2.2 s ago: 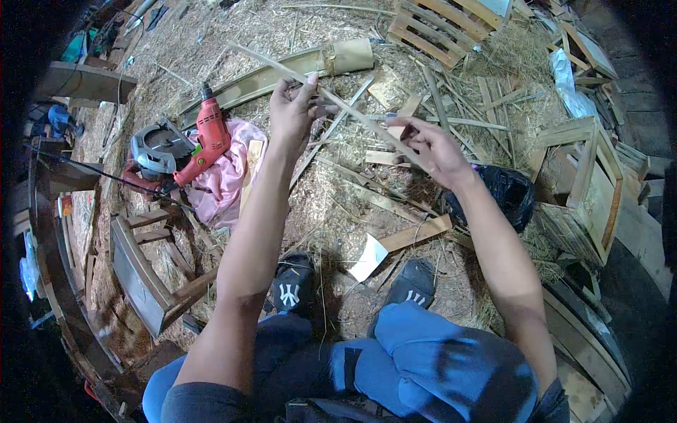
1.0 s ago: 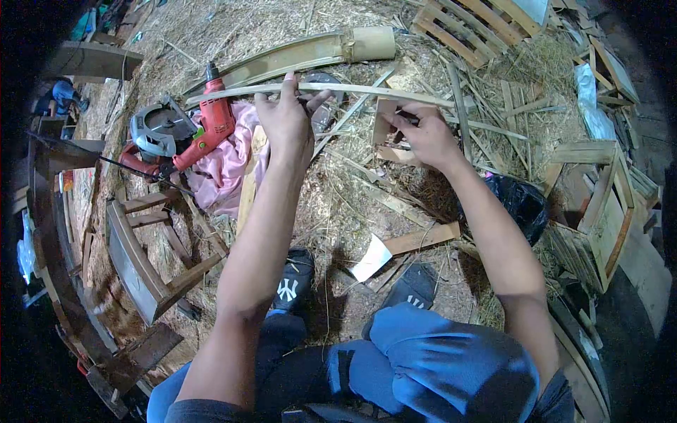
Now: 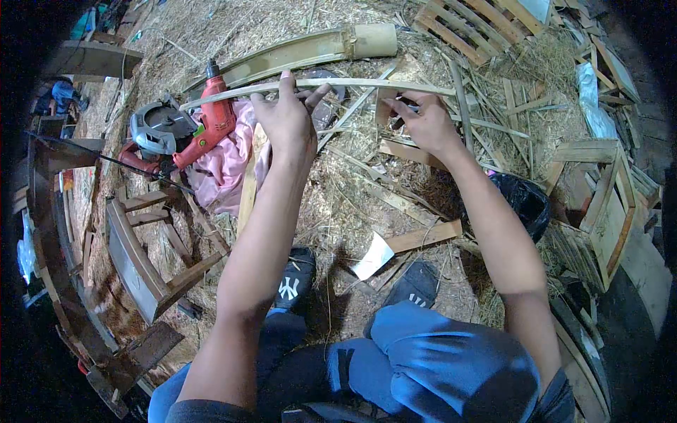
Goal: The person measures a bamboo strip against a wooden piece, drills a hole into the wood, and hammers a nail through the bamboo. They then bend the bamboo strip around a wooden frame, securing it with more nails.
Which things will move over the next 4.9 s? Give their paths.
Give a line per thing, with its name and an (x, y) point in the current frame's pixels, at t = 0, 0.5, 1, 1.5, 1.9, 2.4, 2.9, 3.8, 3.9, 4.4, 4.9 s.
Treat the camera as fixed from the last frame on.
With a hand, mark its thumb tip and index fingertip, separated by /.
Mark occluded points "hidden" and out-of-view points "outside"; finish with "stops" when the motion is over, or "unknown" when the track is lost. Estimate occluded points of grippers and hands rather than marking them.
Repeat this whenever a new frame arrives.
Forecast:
long thin bamboo strip: (319, 81) (319, 82) (321, 82) (326, 78) (321, 80) (320, 79) (322, 84) (320, 82) (319, 83) (330, 82) (343, 79)
left hand: (286, 68)/(274, 73) (286, 66)/(274, 72) (287, 69)/(277, 76) (271, 79)/(278, 100) (350, 86)/(355, 69) (348, 80)/(354, 66) (350, 86)/(358, 73) (352, 84)/(359, 73) (352, 85)/(359, 74) (353, 88)/(361, 77) (351, 84)/(356, 74)
right hand: (389, 99)/(395, 91) (386, 101)/(391, 94) (405, 80)/(395, 87) (410, 77)/(396, 83) (401, 81)/(391, 89) (402, 99)/(391, 89) (402, 103)/(391, 91) (404, 109)/(391, 93) (401, 110)/(390, 94) (468, 127)/(462, 114) (530, 204)/(528, 203)

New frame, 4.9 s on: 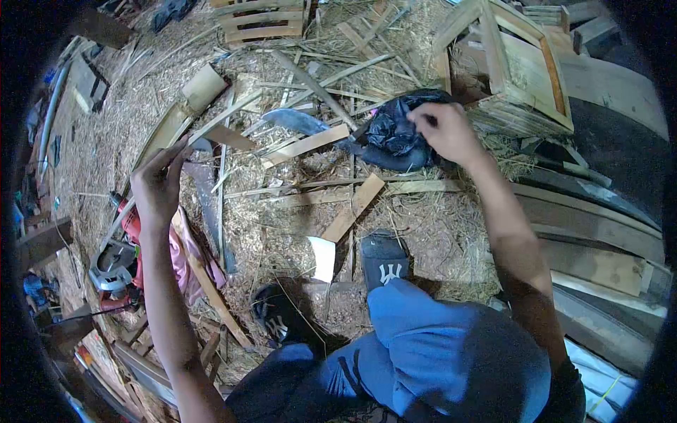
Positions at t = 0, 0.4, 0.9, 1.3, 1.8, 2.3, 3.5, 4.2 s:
long thin bamboo strip: (175, 151) (180, 149) (177, 148) (176, 149) (170, 153) (164, 170) (163, 174) (160, 176)
short flat wooden slat: (228, 137) (232, 137) (231, 136) (232, 137) (231, 138) (218, 145) (214, 146) (211, 148)
small metal nail: hidden hidden hidden (434, 120) (418, 112) (212, 112) (197, 130) (198, 130)
right hand: (414, 112)/(415, 112) (417, 144)/(402, 134) (426, 126)/(425, 126) (427, 118)/(426, 112) (420, 98)/(413, 97) (217, 105)/(214, 96) (203, 126)/(202, 120) (207, 127)/(201, 123)

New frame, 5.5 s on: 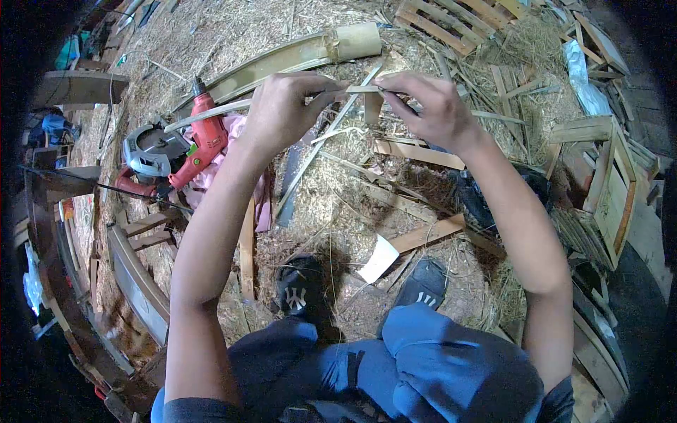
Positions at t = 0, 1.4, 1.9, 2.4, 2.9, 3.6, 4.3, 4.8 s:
long thin bamboo strip: (298, 94) (309, 88) (314, 88) (305, 91) stops
hammer with wooden handle: (457, 110) (457, 110) (457, 110) (485, 119) (466, 102) (439, 91) (449, 73) (432, 100)
right hand: (388, 94)/(383, 82) (482, 73)/(475, 64) (480, 140)/(466, 132) (491, 147)/(479, 136) (470, 108)/(455, 72) (447, 106)/(418, 57) (454, 91)/(434, 37) (441, 111)/(411, 72)

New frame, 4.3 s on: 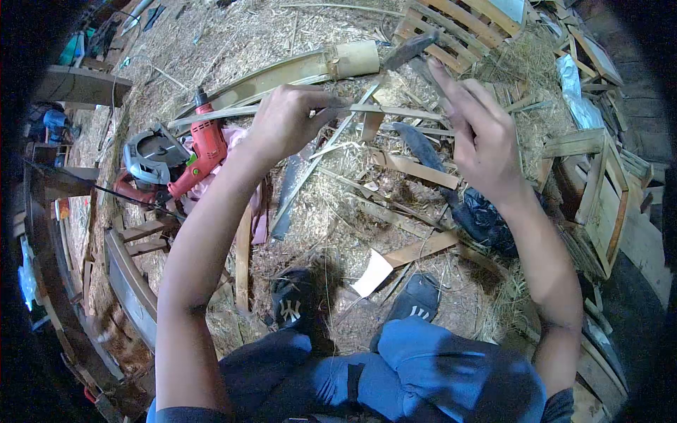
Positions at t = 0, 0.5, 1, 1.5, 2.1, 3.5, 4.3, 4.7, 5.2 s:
long thin bamboo strip: (307, 107) (306, 105) (306, 107) (306, 107) (307, 108) (312, 108) (319, 101) (332, 56) (348, 50)
short flat wooden slat: (371, 125) (370, 125) (370, 126) (369, 126) (371, 126) (373, 124) (377, 121) (402, 85) (408, 82)
hammer with wooden handle: (444, 93) (427, 118) (438, 99) (440, 98) (445, 99) (436, 110) (441, 104) (472, 77) (470, 75)
left hand: (332, 110)/(339, 100) (328, 108)/(339, 99) (330, 111)/(338, 100) (330, 110)/(340, 99) (333, 113)/(340, 102) (339, 113)/(342, 102) (365, 107)/(364, 98) (394, 68)/(393, 60) (399, 62)/(394, 58)
right hand: (448, 112)/(431, 60) (435, 130)/(408, 93) (447, 115)/(421, 70) (451, 117)/(424, 73) (436, 121)/(431, 70) (423, 114)/(428, 103) (430, 109)/(435, 95) (458, 79)/(469, 64) (456, 74)/(468, 61)

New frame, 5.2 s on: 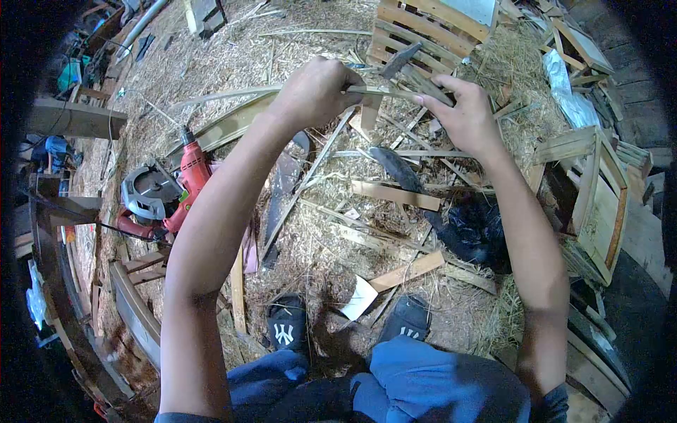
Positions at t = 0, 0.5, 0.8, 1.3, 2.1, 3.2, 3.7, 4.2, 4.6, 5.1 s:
hammer with wooden handle: (436, 94) (434, 87) (435, 86) (435, 86) (430, 87) (449, 64) (425, 105) (442, 74) (445, 65) (430, 107)
left hand: (358, 92)/(355, 87) (362, 81)/(349, 83) (361, 82)/(343, 90) (359, 87)/(347, 88) (354, 90)/(344, 88) (359, 88)/(348, 85) (361, 92)/(351, 88) (358, 91)/(347, 90) (359, 92)/(345, 89) (357, 92)/(341, 90)
right hand: (419, 96)/(433, 78) (416, 92)/(424, 83) (418, 92)/(428, 83) (421, 89)/(432, 75) (443, 91)/(418, 49) (456, 71)/(444, 22) (433, 108)/(404, 82) (447, 81)/(428, 35) (448, 70)/(432, 21) (451, 115)/(409, 79)

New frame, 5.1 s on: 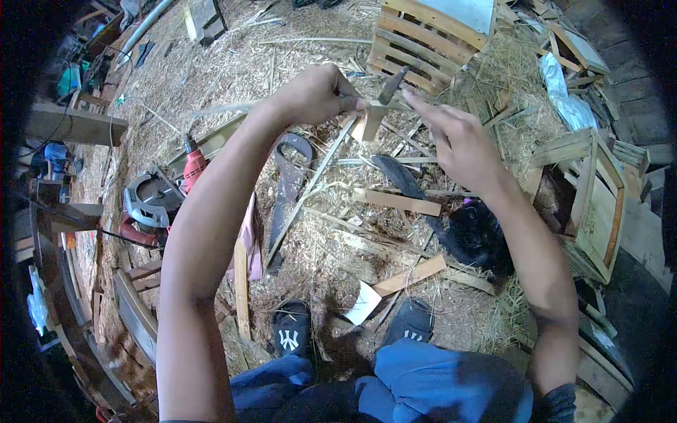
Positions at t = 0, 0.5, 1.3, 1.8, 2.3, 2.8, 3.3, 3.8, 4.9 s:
long thin bamboo strip: (311, 100) (313, 100) (313, 95) (318, 90) (317, 89) (325, 75) (336, 69) (375, 50) (389, 64)
short flat wooden slat: (372, 123) (374, 123) (375, 118) (373, 119) (375, 120) (379, 116) (384, 112) (385, 114) (353, 140)
hammer with wooden handle: (432, 116) (445, 88) (478, 115) (450, 110) (450, 107) (454, 108) (457, 114) (456, 137) (435, 214)
left hand: (360, 102)/(344, 100) (365, 101)/(350, 102) (359, 89)/(359, 83) (367, 105)/(361, 89) (367, 99)/(366, 90) (351, 98)/(349, 78) (373, 132)/(364, 106) (359, 134)/(357, 130) (337, 161)/(339, 125)
right hand: (451, 124)/(411, 90) (454, 95)/(432, 51) (457, 102)/(471, 73) (425, 95)/(435, 65) (424, 100)/(435, 63) (434, 103)/(444, 69) (438, 113)/(443, 79) (440, 131)/(447, 99) (403, 163)/(396, 144)

